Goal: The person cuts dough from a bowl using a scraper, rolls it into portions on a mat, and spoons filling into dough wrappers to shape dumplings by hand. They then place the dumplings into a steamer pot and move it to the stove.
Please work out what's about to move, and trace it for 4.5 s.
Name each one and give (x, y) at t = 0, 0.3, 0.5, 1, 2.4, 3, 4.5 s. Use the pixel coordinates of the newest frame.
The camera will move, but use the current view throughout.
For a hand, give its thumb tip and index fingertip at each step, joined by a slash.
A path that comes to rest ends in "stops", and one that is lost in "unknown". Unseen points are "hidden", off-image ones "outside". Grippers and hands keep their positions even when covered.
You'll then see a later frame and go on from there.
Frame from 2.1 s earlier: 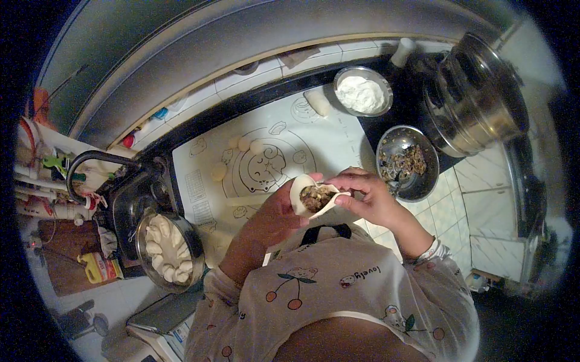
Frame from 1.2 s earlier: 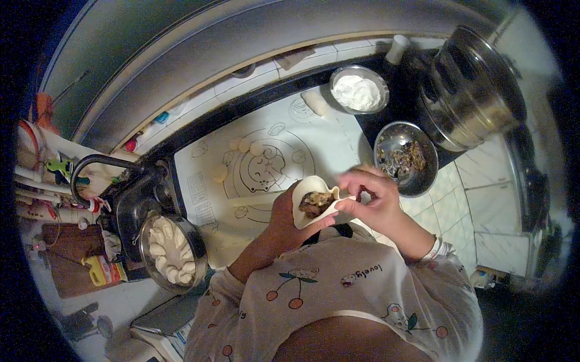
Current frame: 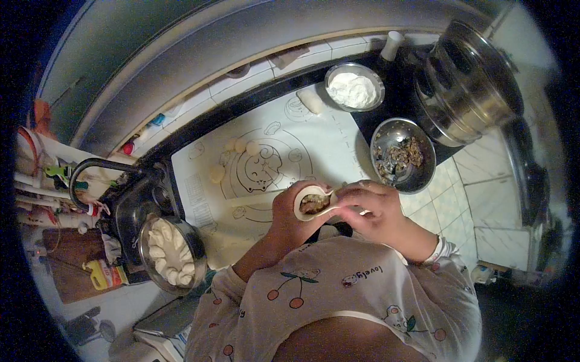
filled dumpling: (314, 203) (315, 204) (317, 198) (324, 195) (321, 200) (330, 197) (323, 198)
left hand: (335, 211)/(321, 188) (334, 211)/(323, 188) (334, 213)/(320, 182) (332, 214)/(326, 183) stops
right hand: (338, 217)/(337, 204) (338, 199)/(331, 186) (335, 195)/(336, 186) (336, 193)/(329, 180) (336, 216)/(335, 201) (344, 197)/(341, 188) (340, 212)/(333, 195)

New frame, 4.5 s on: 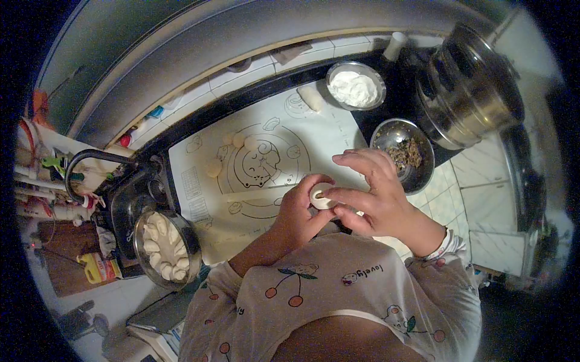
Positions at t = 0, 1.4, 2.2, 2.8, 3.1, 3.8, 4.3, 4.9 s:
filled dumpling: (323, 196) (321, 191) (328, 200) (315, 191) (312, 192) (312, 200) (310, 203) (275, 197)
left hand: (336, 211)/(329, 180) (335, 203)/(326, 180) (337, 219)/(333, 184) (324, 199)/(317, 177) (325, 201)/(318, 180) (328, 210)/(323, 188) (319, 210)/(317, 186) (292, 205)/(287, 185)
right hand: (340, 211)/(334, 194) (330, 192)/(326, 181) (331, 193)/(325, 185) (313, 207)/(323, 196) (318, 204)/(322, 195) (318, 202)/(314, 192) (306, 202)/(294, 190) (284, 200)/(283, 179)

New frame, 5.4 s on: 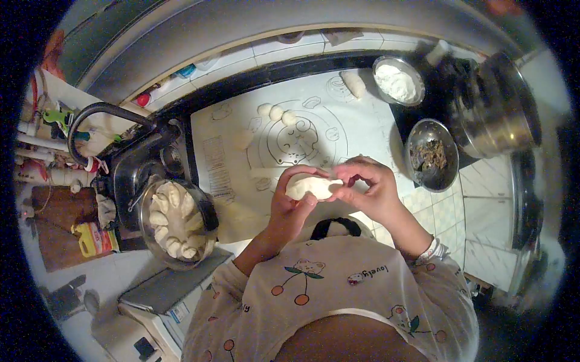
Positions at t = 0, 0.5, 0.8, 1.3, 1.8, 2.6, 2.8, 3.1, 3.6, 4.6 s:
filled dumpling: (312, 187) (290, 203) (275, 213) (260, 219) (260, 217) (270, 213) (272, 211) (269, 213) (263, 218) (276, 223)
left hand: (316, 193)/(313, 172) (294, 211)/(293, 185) (282, 222)/(280, 194) (268, 226)/(266, 200) (277, 228)/(271, 193) (269, 222)/(278, 197) (269, 221)/(277, 195) (271, 222)/(278, 196) (275, 229)/(274, 202) (269, 217)/(285, 199)
right hand: (334, 192)/(337, 179) (308, 208)/(308, 197) (292, 221)/(291, 208) (269, 223)/(269, 213) (254, 224)/(251, 211) (285, 199)/(286, 189) (288, 204)/(291, 196) (292, 218)/(296, 211) (287, 225)/(285, 213) (266, 206)/(268, 202)

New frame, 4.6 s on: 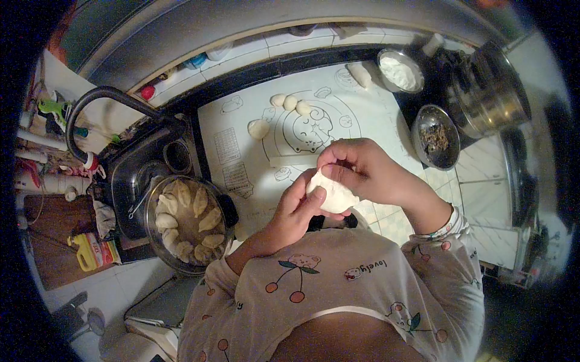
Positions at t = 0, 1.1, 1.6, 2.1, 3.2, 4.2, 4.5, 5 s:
filled dumpling: (332, 194) (330, 188) (331, 182) (318, 190) (212, 319) (157, 313) (175, 295) (286, 264)
left hand: (323, 189)/(333, 171) (315, 174)/(324, 166) (320, 179)/(329, 163) (307, 188)/(319, 172) (212, 325)/(203, 310) (168, 316)/(154, 301) (189, 299)/(168, 276) (287, 271)/(283, 228)
right hand: (325, 173)/(324, 171) (329, 166)/(325, 157) (346, 145)/(327, 139) (323, 159)/(311, 154) (192, 281)/(184, 280) (157, 310)/(144, 305) (167, 295)/(158, 288) (279, 266)/(259, 259)

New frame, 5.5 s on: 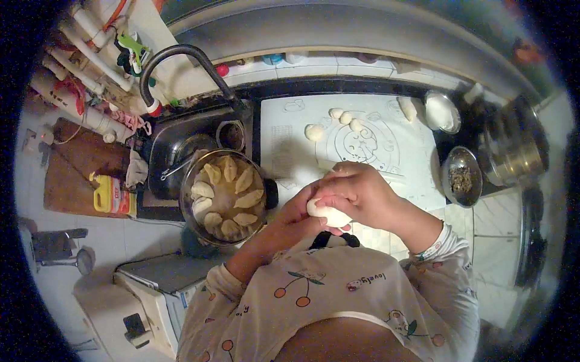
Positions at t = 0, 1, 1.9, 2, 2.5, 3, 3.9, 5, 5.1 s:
filled dumpling: (328, 213) (311, 194) (313, 193) (311, 193) (308, 197) (308, 204) (311, 199) (307, 195) (305, 194)
left hand: (328, 218)/(336, 187) (300, 201)/(305, 165) (290, 198)/(286, 180) (293, 197)/(292, 180) (299, 200)/(303, 183) (300, 204)/(301, 198) (296, 199)/(293, 190) stops
right hand: (321, 207)/(319, 199) (312, 199)/(311, 163) (308, 194)/(312, 182) (308, 193)/(311, 184) (320, 195)/(322, 184) (311, 201)/(315, 194) (313, 196)/(316, 187) (309, 202)/(307, 192) (308, 202)/(309, 188)

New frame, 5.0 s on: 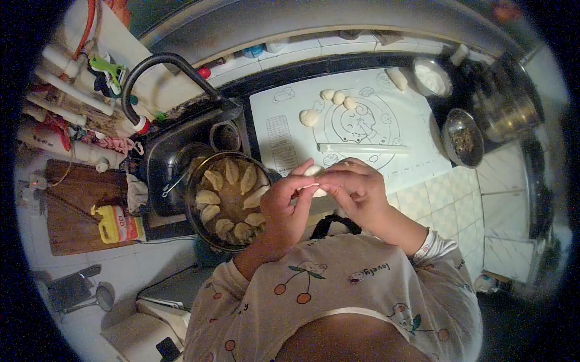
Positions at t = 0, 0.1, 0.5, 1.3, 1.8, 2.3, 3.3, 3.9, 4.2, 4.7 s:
filled dumpling: (316, 182) (314, 182) (311, 178) (245, 203) stops
round steel steamer tray with black handles: (229, 201) (229, 201) (229, 201) (229, 201) (229, 201) (229, 201) (229, 199) (216, 232) (432, 338) (533, 254)
left hand: (313, 186)/(310, 181) (310, 185)/(307, 179) (313, 185)/(311, 170) (236, 205)/(230, 194) (232, 207)/(225, 201) (231, 201)/(228, 198) (220, 244)/(213, 232) (172, 265)/(173, 240) outside/(315, 353) (531, 260)/(529, 241)
right hand: (325, 190)/(321, 179) (324, 190)/(322, 175) (326, 179)/(327, 171) (293, 193)/(290, 166) (275, 200)/(271, 178) (273, 202)/(267, 182) (270, 195)/(271, 170) (273, 281)/(294, 255) outside/(484, 339) (522, 296)/(528, 285)

